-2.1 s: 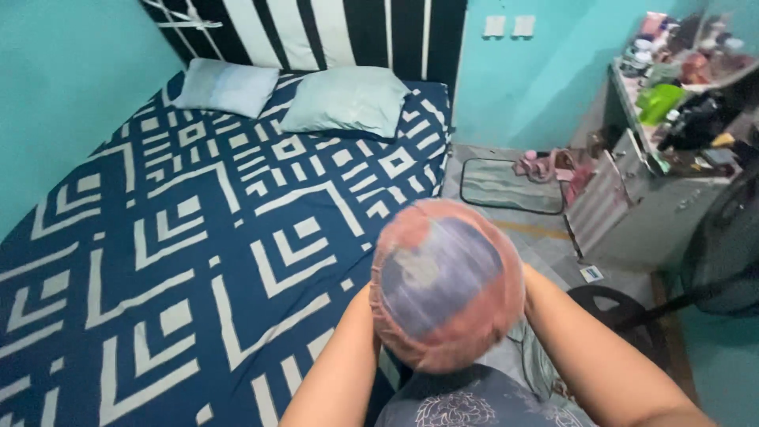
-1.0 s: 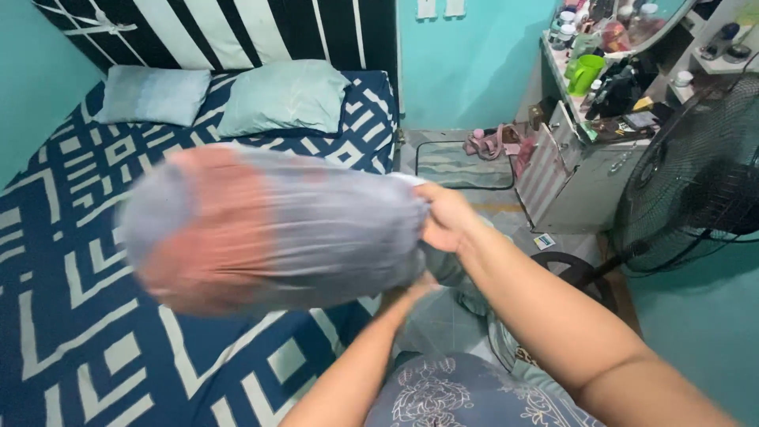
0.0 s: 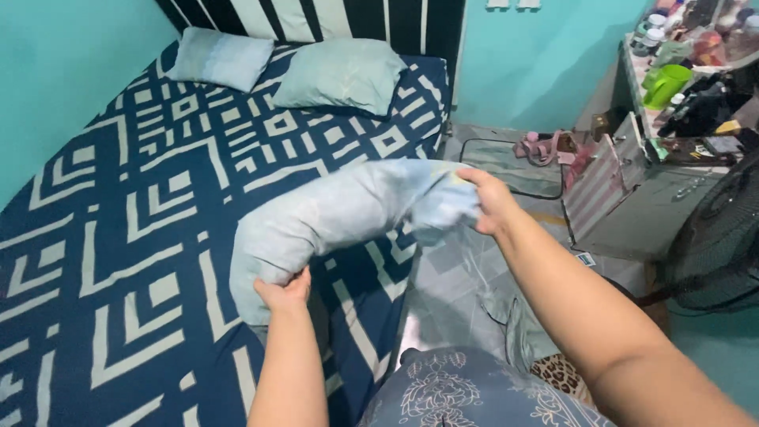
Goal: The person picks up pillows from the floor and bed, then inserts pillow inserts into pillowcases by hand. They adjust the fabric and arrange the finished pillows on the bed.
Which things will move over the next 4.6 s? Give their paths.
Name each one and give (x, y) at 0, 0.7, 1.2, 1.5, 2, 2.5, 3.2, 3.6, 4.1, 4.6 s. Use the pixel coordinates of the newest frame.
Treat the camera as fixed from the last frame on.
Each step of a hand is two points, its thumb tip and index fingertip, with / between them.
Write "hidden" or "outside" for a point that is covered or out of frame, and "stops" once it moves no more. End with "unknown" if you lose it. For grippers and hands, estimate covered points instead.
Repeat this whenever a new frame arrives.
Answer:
grey and red bolster insert: (262, 284) (207, 327) (396, 131) (462, 129) (434, 235) (482, 314) (434, 337) (435, 348) (449, 359) (439, 364)
pale blue bolster pillowcase: (344, 211) (319, 242) (384, 269) (385, 287) (386, 257) (387, 235) (416, 221) (408, 223) (353, 216) (421, 227)
left hand: (254, 272)/(273, 248) (293, 260)/(297, 255) (368, 266)/(361, 224) (330, 207)/(353, 201) (387, 198)/(408, 196) (417, 240)/(412, 221) (394, 251)/(383, 251) (405, 274)/(395, 258) (409, 255)/(399, 256) (349, 273)/(350, 268)
right hand: (460, 174)/(446, 176) (370, 206)/(394, 165) (422, 155)/(399, 164) (456, 147)/(425, 135) (466, 154)/(438, 140) (472, 235)/(464, 225) (455, 252)/(450, 253) (450, 283)/(441, 260) (449, 252)/(446, 251) (441, 299)/(454, 291)

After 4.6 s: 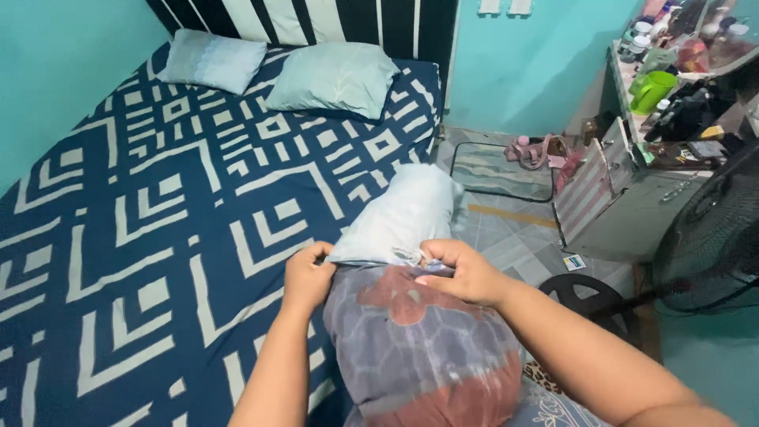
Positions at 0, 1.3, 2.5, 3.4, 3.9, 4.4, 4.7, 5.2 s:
grey and red bolster insert: (421, 346) (455, 346) (441, 302) (374, 145) (458, 137) (459, 209) (474, 259) (432, 285)
pale blue bolster pillowcase: (401, 216) (351, 227) (390, 244) (367, 272) (389, 232) (481, 301) (431, 280) (456, 220)
left hand: (332, 264)/(333, 259) (388, 306)/(382, 299) (383, 324)/(395, 283) (335, 187)/(325, 179) (366, 166)/(396, 159) (425, 188)/(442, 186) (450, 221)/(461, 226) (419, 254)/(411, 242)
right hand: (421, 282)/(433, 275) (443, 272)/(453, 259) (493, 286)/(457, 254) (381, 219)/(386, 183) (470, 115)/(434, 97) (503, 224)/(493, 189) (466, 256)/(461, 223) (468, 245)/(471, 253)

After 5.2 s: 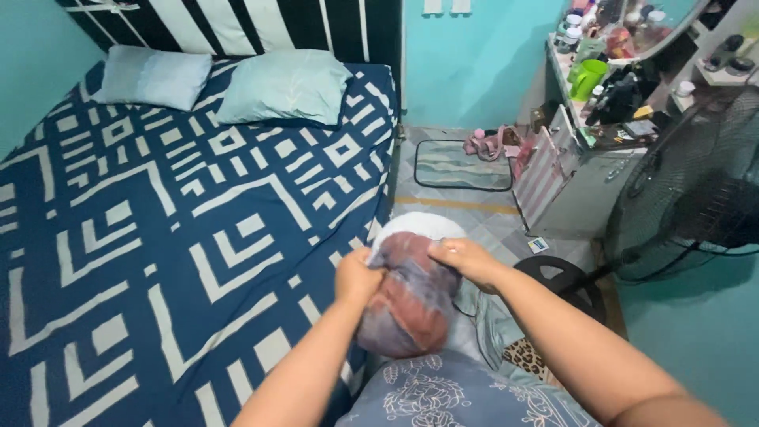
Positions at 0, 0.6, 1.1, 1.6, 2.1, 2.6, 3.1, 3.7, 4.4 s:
grey and red bolster insert: (406, 297) (434, 316) (428, 319) (434, 321) (408, 272) (433, 291) (402, 289) (461, 320) (414, 258)
pale blue bolster pillowcase: (421, 228) (402, 248) (403, 260) (384, 268) (414, 216) (399, 250) (419, 246) (411, 268) (412, 294)
left hand: (388, 267)/(379, 256) (422, 292)/(401, 285) (401, 285)/(383, 295) (422, 294)/(412, 298) (380, 242)/(367, 237) (430, 275)/(423, 266) (379, 250)/(372, 250) (454, 295)/(440, 294) (391, 246)/(388, 240)
right hand: (435, 251)/(441, 258) (440, 268)/(428, 250) (437, 271)/(435, 262) (442, 278)/(451, 261) (414, 240)/(415, 234) (436, 240)/(442, 231) (421, 253)/(414, 248) (435, 252)/(439, 249) (422, 262)/(446, 220)

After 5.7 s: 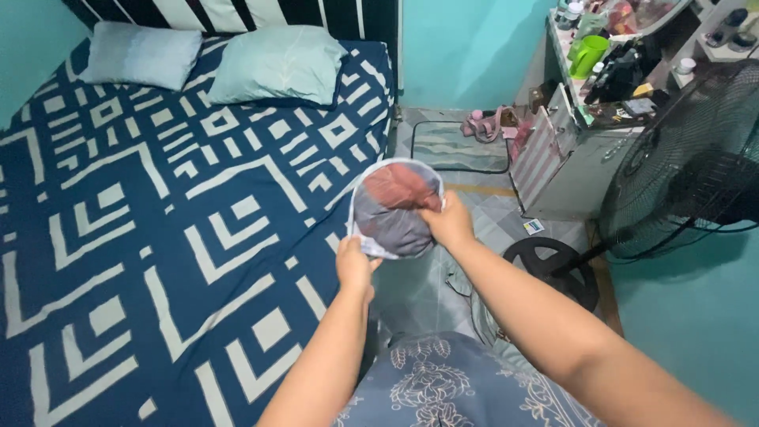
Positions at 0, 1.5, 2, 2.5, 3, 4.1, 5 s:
grey and red bolster insert: (397, 208) (388, 227) (388, 229) hidden hidden (410, 242) hidden
pale blue bolster pillowcase: (374, 247) (364, 166) (376, 199) (334, 221) (327, 171) (417, 279) (383, 143)
left hand: (352, 239)/(360, 235) (373, 187)/(364, 178) (348, 209)/(350, 208) (445, 229)/(442, 245) (418, 217)/(415, 221) (385, 202)/(389, 204) (444, 189)/(446, 190)
right hand: (415, 212)/(432, 203) (374, 200)/(371, 165) (395, 254)/(396, 202) (386, 256)/(379, 228) (340, 197)/(335, 174) (416, 258)/(402, 222) (374, 150)/(369, 129)

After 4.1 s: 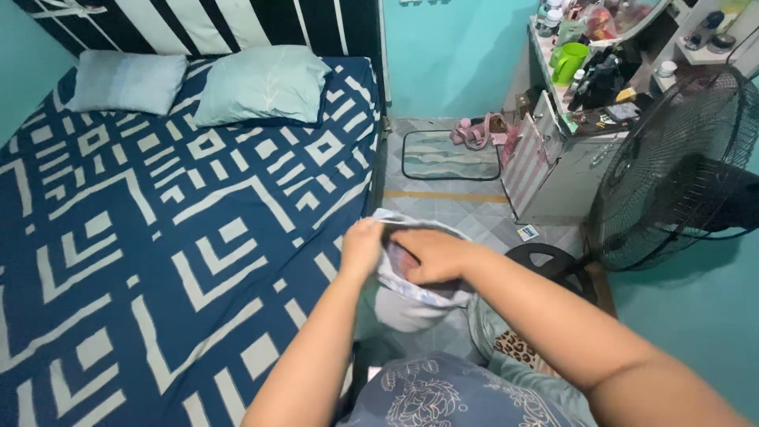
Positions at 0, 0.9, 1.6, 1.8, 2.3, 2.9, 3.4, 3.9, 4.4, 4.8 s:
pale blue bolster pillowcase: (413, 297) (371, 161) (308, 182) (306, 219) (233, 327) (188, 313) (188, 271) (104, 179) (119, 216) (119, 216)
left hand: (377, 220)/(381, 222) (432, 210)/(435, 210) (320, 234)/(274, 235) (278, 253)/(261, 251) (205, 397)/(225, 382) (163, 337)/(187, 329) (124, 359)/(136, 357) (28, 290)/(30, 297) (82, 276)/(75, 296) (158, 256)/(143, 267)
right hand: (409, 278)/(394, 241) (364, 167)/(358, 146) (334, 237)/(312, 212) (341, 296)/(317, 281) (370, 246)/(360, 234) (217, 341)/(198, 283) (165, 221)/(166, 206) (134, 129)/(132, 126) (197, 190)/(198, 190) (206, 189)/(222, 180)

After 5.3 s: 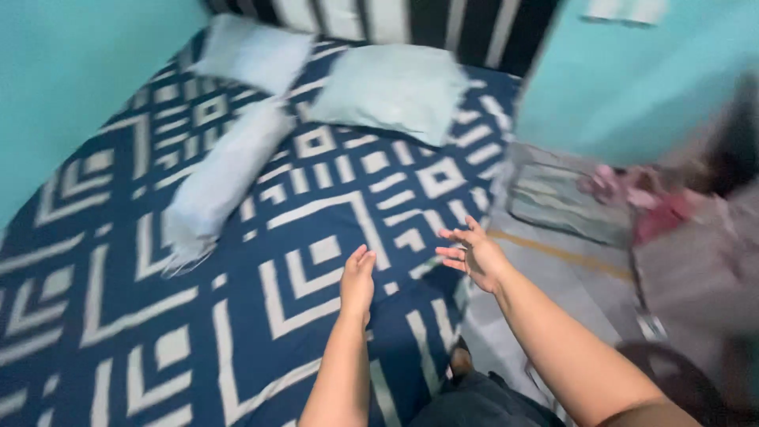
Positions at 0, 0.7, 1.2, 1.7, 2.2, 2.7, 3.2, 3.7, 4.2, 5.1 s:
teal bolster with drawstring cover: hidden outside outside outside outside outside (677, 413) (446, 322) outside outside
left hand: (372, 254)/(365, 247) (658, 393)/(641, 381) outside outside outside outside (587, 342)/(617, 330) (494, 406)/(467, 323) outside outside
right hand: (458, 232)/(471, 218) outside outside outside outside outside outside (666, 386)/(679, 227) outside/(343, 377) (248, 392)/(231, 402)

